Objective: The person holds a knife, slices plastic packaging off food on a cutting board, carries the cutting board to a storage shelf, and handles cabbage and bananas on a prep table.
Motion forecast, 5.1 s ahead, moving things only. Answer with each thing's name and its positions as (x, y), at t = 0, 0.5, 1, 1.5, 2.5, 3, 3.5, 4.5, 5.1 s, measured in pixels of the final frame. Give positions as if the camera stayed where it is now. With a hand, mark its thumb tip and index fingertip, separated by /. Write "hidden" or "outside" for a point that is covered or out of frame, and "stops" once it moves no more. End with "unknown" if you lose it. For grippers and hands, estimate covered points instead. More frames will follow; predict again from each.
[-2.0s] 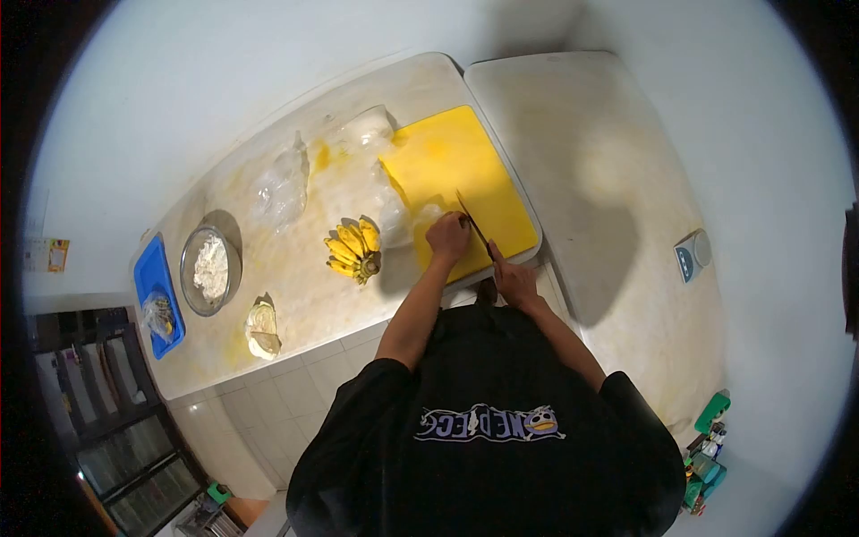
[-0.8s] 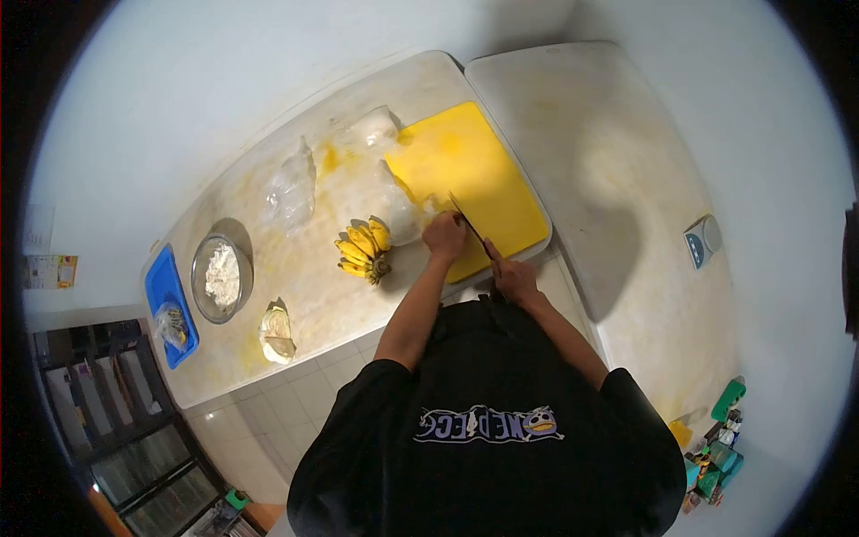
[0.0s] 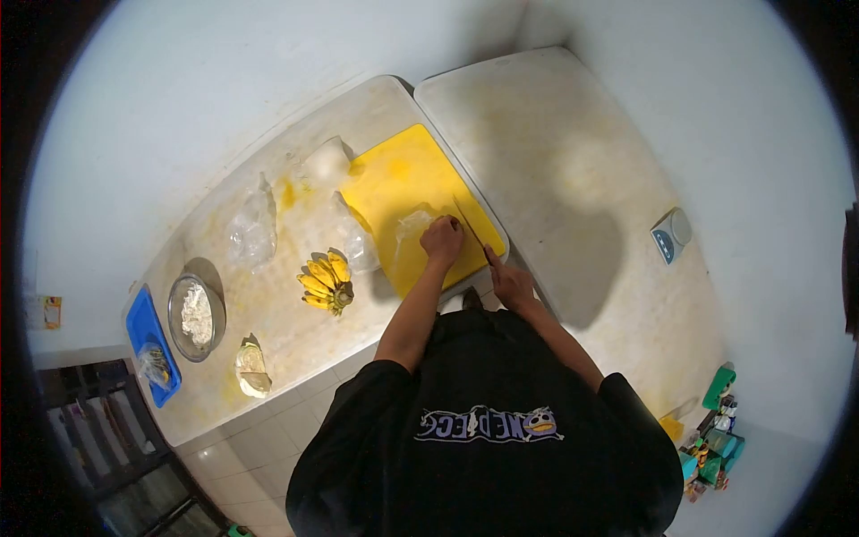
black-handled kitchen knife: (475, 235) (454, 232) (429, 244) (418, 250) (491, 228) (458, 252) (451, 258) (429, 311) (439, 319)
cabbage wedge: (251, 368) (251, 368) (251, 368) (251, 368) (251, 368) (251, 368) (251, 368) (252, 364) (264, 338)
small clear plastic wrapper: (412, 228) (403, 235) (386, 235) (377, 238) (381, 246) (381, 245) (373, 247) (409, 238) (409, 238)
left hand: (456, 223)/(455, 225) (447, 228)/(442, 227) (417, 236)/(415, 238) (405, 246)/(405, 246) (412, 254)/(408, 248) (426, 253)/(426, 238) (339, 260)/(340, 248) (251, 360)/(231, 355) (281, 351)/(265, 333)
right hand: (493, 270)/(489, 245) (477, 267)/(471, 241) (453, 274)/(444, 250) (440, 281)/(431, 258) (489, 261)/(493, 237) (471, 287)/(474, 262) (456, 292)/(465, 274) (430, 341)/(436, 337) (437, 350)/(444, 347)

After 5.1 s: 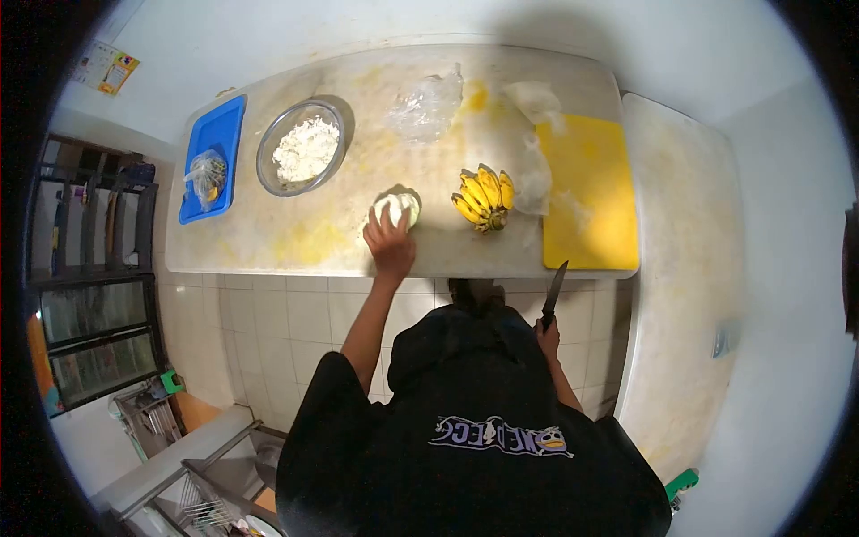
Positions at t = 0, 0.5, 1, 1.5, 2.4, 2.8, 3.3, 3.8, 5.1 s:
black-handled kitchen knife: (554, 291) (544, 289) (540, 296) (529, 275) (451, 219) (481, 219) (466, 227) (466, 236) (466, 238)
cabbage wedge: (396, 212) (403, 217) (400, 221) (408, 217) (417, 223) (409, 220) (417, 231) (396, 210) (411, 242)
left hand: (405, 235)/(405, 207) (411, 233)/(390, 203) (408, 217)/(387, 199) (402, 203)/(399, 193) (425, 234)/(411, 197) (387, 215)/(405, 194) (383, 219)/(419, 197) (410, 228)/(408, 212) (399, 254)/(390, 249)
right hand: (537, 317)/(541, 317) (533, 316)/(538, 312) (539, 322)/(543, 320) (530, 302)/(535, 294) (470, 264)/(467, 231) (495, 265)/(501, 232) (484, 264)/(489, 232) (483, 272)/(488, 242) (483, 272)/(485, 245)

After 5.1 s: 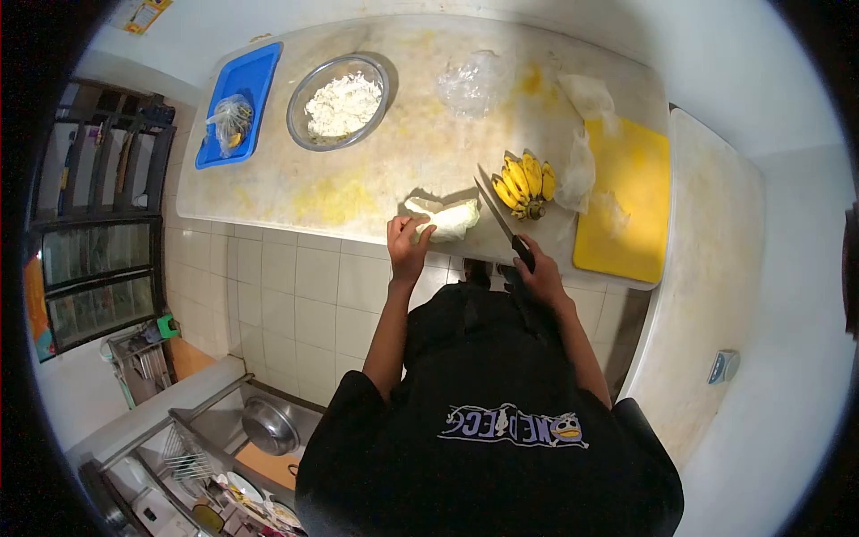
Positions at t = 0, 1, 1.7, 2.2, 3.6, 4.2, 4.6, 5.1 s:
black-handled kitchen knife: (503, 223) (509, 216) (593, 205) (648, 266) (644, 213) (638, 214) (641, 214) (677, 226)
cabbage wedge: (444, 217) (446, 218) (457, 202) (442, 219) stops
small clear plastic wrapper: (609, 212) (609, 212) (609, 212) (609, 212) (608, 210) (602, 207) (594, 153) (588, 136)
left hand: (432, 229)/(423, 222) (445, 237)/(435, 222) (464, 210)/(468, 188) (535, 219)/(542, 203) (611, 233)/(615, 206) (621, 213)/(622, 202) (613, 168)/(605, 146) (588, 248)/(559, 227)
right hand: (516, 260)/(522, 233) (522, 255)/(528, 228) (573, 242)/(574, 239) (622, 276)/(619, 283) (639, 242)/(637, 242) (634, 244)/(633, 241) (639, 244)/(637, 240) (663, 251)/(668, 250)

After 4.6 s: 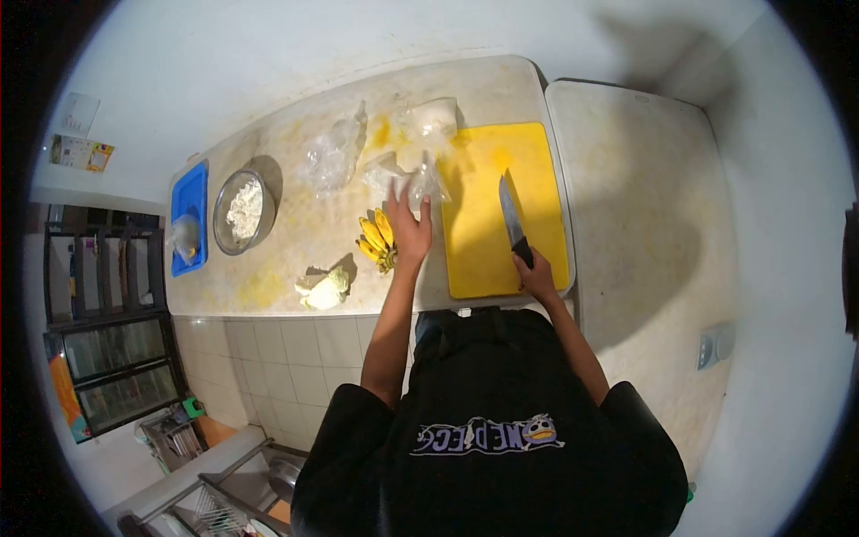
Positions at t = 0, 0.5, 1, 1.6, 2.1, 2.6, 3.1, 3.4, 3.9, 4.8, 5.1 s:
black-handled kitchen knife: (513, 222) (565, 217) (593, 217) (601, 290) (531, 333) (341, 308) (243, 268) (203, 254) (166, 266) (134, 298) (128, 296)
yellow cutting board: (502, 209) (498, 207) (505, 221) (512, 252) (395, 274) (268, 316) (204, 303) (180, 305) (158, 311) (134, 329) (128, 331)
small clear plastic wrapper: (427, 184) (415, 171) (415, 171) (415, 171) hidden hidden hidden hidden hidden hidden hidden
left hand: (423, 198)/(407, 181) (468, 275)/(440, 262) (472, 272)/(472, 268) (463, 304)/(457, 284) (333, 368)/(332, 338) (267, 380)/(259, 364) (201, 352)/(204, 346) (183, 353)/(187, 341) (154, 345)/(157, 341) (131, 357)/(134, 353) (123, 357)/(124, 353)
right hand: (513, 255)/(521, 250) (552, 252)/(565, 247) (577, 244)/(578, 250) (575, 306)/(567, 311) (485, 348)/(486, 340) (328, 339)/(338, 340) (243, 303)/(251, 304) (207, 287)/(212, 287) (171, 290)/(175, 291) (140, 315)/(142, 316) (133, 312)/(136, 311)

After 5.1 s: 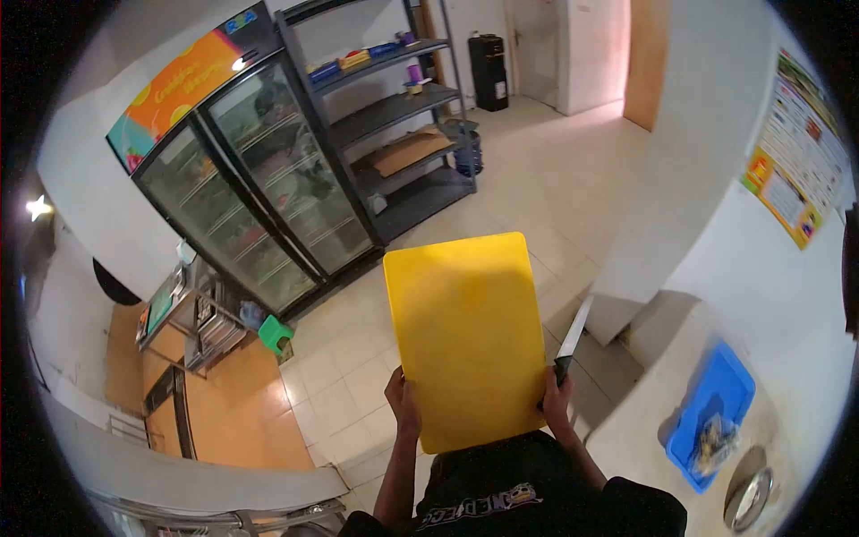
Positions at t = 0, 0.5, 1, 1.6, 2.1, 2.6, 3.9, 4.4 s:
black-handled kitchen knife: (573, 337) (506, 283) (427, 227) (399, 210) (419, 171) (428, 136) (432, 111) (395, 209)
yellow cutting board: (466, 341) (418, 289) (359, 238) (344, 225) (367, 183) (382, 154) (391, 112) (390, 111)
left hand: (407, 373)/(414, 366) (368, 311)/(373, 305) (316, 256)/(319, 250) (313, 249)/(315, 253) (343, 209)/(344, 214) (363, 176)/(363, 181) (383, 130)/(374, 134) (390, 265)/(385, 269)
right hand: (548, 370)/(548, 373) (487, 309)/(488, 315) (411, 250)/(411, 256) (387, 228)/(388, 233) (408, 184)/(410, 187) (418, 151)/(421, 154) (433, 103)/(430, 105) (400, 206)/(399, 213)

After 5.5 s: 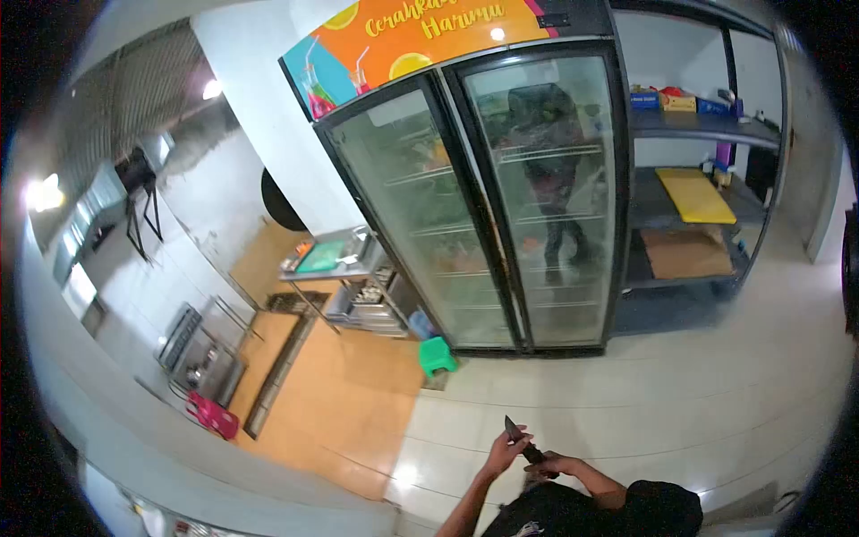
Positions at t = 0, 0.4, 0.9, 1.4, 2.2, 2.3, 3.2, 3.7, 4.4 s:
black-handled kitchen knife: (525, 443) (455, 489) outside outside hidden hidden hidden hidden hidden
left hand: (523, 437)/(522, 426) (428, 494)/(432, 488) outside outside unknown
right hand: (521, 467)/(535, 470) (467, 508)/(485, 510) outside outside unknown

